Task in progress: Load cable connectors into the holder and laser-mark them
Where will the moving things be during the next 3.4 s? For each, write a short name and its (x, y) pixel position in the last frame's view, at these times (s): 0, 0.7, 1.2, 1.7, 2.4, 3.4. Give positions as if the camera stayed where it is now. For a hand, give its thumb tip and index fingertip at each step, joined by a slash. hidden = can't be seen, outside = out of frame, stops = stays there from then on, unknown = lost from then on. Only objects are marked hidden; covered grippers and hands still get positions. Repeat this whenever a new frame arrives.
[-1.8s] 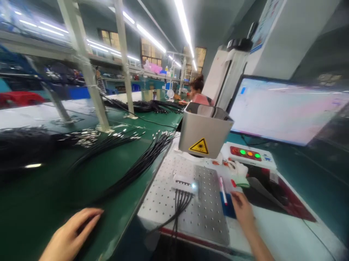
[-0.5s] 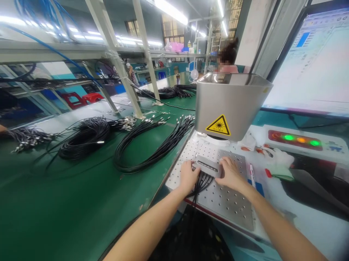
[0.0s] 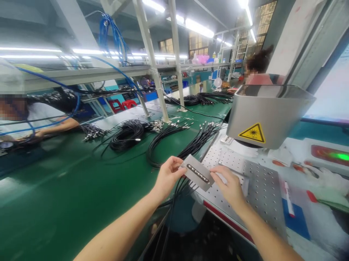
hinged metal connector holder: (197, 173) (142, 197) (142, 201) (152, 194) (148, 199) (147, 200)
small bunch of black cables: (176, 199) (58, 252) (70, 256) (81, 248) (80, 254) outside
left hand: (188, 168)/(183, 165) (137, 215)/(142, 211) (139, 233)/(143, 227) (149, 219)/(144, 225) (120, 220)/(123, 207) (124, 229)/(123, 217)
right hand: (213, 172)/(210, 172) (168, 205)/(161, 197) (146, 215)/(142, 219) (129, 161)/(132, 165) (156, 215)/(147, 180) (154, 216)/(146, 182)

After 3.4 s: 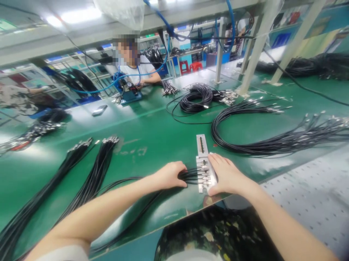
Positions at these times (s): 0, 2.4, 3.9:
right hand: (211, 193)/(207, 155) (223, 138)/(223, 134) (235, 155)/(235, 159)

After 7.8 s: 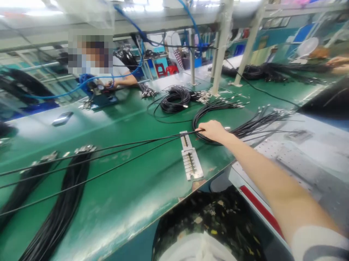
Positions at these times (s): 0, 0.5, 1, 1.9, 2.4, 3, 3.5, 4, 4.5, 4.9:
small bunch of black cables: (125, 150) (109, 173) (96, 171) (99, 170) (98, 172) (97, 172) (102, 168) (98, 170) (97, 171) (100, 169)
right hand: (196, 132)/(198, 132) (180, 175)/(172, 174) (203, 156)/(198, 156) (198, 154)/(191, 155) (198, 153)/(191, 154) (200, 152)/(194, 152) (200, 156)/(192, 157) (200, 155)/(192, 156) (203, 154)/(196, 154) (203, 157)/(192, 158)

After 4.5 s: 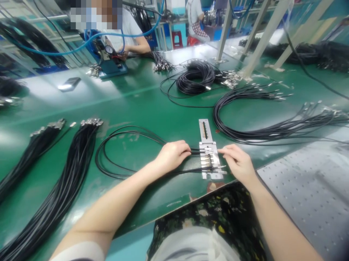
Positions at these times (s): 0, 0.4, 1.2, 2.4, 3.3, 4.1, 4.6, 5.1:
small bunch of black cables: (101, 154) (104, 152) (107, 148) (102, 152) (98, 154) (96, 157) (98, 154) (107, 151)
left hand: (190, 153)/(190, 155) (189, 154)/(187, 158) (191, 159)/(202, 156) (189, 159)/(186, 163) (200, 168)/(201, 163) (187, 163)/(187, 167) (193, 169)/(199, 165) (191, 167)/(202, 164)
right hand: (226, 154)/(217, 152) (225, 157)/(212, 155) (222, 156)/(211, 158) (224, 160)/(212, 160) (225, 158)/(214, 160) (229, 162)/(216, 162) (225, 163)/(214, 166) (225, 165)/(213, 166)

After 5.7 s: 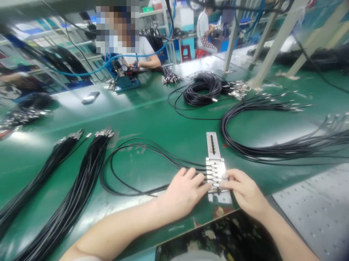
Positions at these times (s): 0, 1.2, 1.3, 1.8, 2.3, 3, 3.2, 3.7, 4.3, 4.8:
small bunch of black cables: (106, 168) (103, 170) (105, 168) (101, 172) (100, 169) (107, 166) (108, 166) (120, 162) (118, 161) (103, 170)
left hand: (202, 190)/(208, 185) (202, 195)/(210, 190) (202, 195)/(211, 190) (205, 198)/(214, 191) (211, 215)/(220, 194) (204, 198)/(204, 192) (199, 190)/(196, 193) (203, 192)/(200, 197) (204, 194)/(201, 199) (215, 206)/(216, 188)
right hand: (235, 182)/(221, 186) (235, 191)/(220, 193) (235, 191)/(220, 193) (237, 184)/(221, 183) (210, 142)/(207, 136) (216, 151)/(211, 140) (228, 191)/(221, 175) (213, 207)/(216, 189) (211, 208)/(217, 189) (233, 182)/(225, 171)

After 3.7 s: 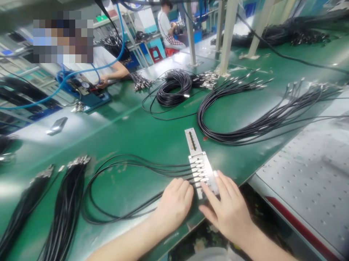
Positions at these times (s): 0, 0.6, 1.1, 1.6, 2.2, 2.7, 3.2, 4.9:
hinged metal connector holder: (202, 174) (202, 174) (202, 174) (205, 173) (207, 175) (206, 173) (314, 186) (337, 181)
small bunch of black cables: (88, 191) (86, 192) (67, 208) (70, 201) (74, 199) (70, 210) (150, 189) (182, 183)
left hand: (191, 191)/(190, 197) (192, 193)/(192, 198) (203, 202)/(202, 183) (209, 218)/(207, 181) (213, 210)/(211, 182) (197, 171)/(200, 161) (301, 179)/(302, 169) (329, 186)/(321, 190)
right hand: (202, 203)/(202, 184) (200, 205)/(203, 184) (214, 173)/(205, 164) (184, 136)/(185, 132) (179, 135)/(185, 138) (206, 199)/(210, 188) (335, 221)/(339, 218) unknown

